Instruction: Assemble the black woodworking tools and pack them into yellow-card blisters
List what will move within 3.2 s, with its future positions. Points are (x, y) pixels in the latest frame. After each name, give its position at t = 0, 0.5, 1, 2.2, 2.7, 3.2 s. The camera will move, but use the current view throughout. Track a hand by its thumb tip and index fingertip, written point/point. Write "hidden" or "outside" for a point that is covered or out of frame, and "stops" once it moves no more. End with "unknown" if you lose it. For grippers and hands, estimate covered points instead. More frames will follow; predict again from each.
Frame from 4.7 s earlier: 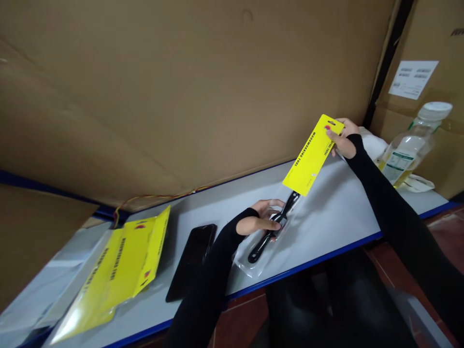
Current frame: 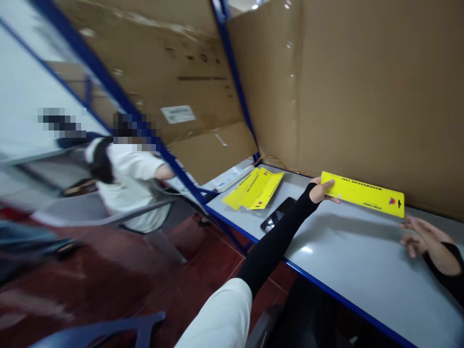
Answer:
yellow backing card: (362, 194) (324, 191) (288, 188) (295, 192) stops
yellow backing card: (264, 190) (264, 190) (264, 190) (254, 185) (396, 238) (358, 203)

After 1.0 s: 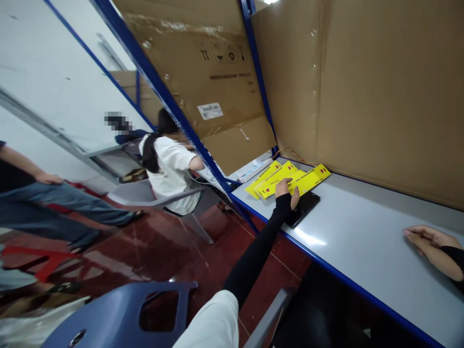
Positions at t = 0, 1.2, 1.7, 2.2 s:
yellow backing card: (284, 180) (275, 176) (425, 236) (382, 198)
left hand: (294, 188)/(293, 181) (269, 187)/(270, 169) (430, 229)/(412, 214) (406, 206)/(406, 208)
right hand: (405, 235)/(402, 237) (403, 232)/(406, 236) (445, 215)/(444, 210) (456, 217)/(442, 220)

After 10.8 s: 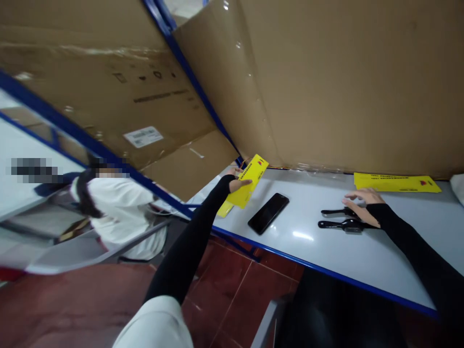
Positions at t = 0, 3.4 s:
yellow backing card: (247, 181) (382, 187)
yellow backing card: (226, 206) (236, 186)
left hand: (257, 182)/(248, 176) (252, 185)/(246, 187)

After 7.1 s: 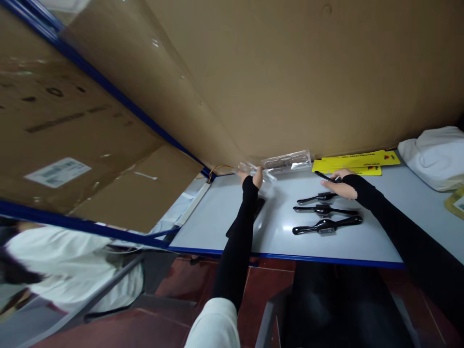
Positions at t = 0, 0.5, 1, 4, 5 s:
black spokeshave: (332, 180) (333, 177) (330, 179) (311, 179) (330, 171)
right hand: (320, 182)/(329, 183) (321, 181)/(331, 181) (321, 183)/(329, 182) (303, 180)/(308, 186) (318, 177)/(323, 178)

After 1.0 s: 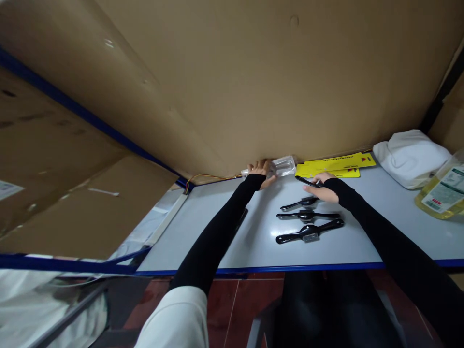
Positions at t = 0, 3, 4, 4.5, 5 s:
black spokeshave: (312, 184) (292, 185) (311, 176) (314, 180) (298, 179)
stack of clear plastic blisters: (277, 167) hidden (264, 171) (256, 174) (256, 174)
right hand: (304, 188)/(312, 187) (284, 187)/(290, 193) (300, 182)/(305, 183) (305, 178)/(298, 170) (297, 183)/(304, 181)

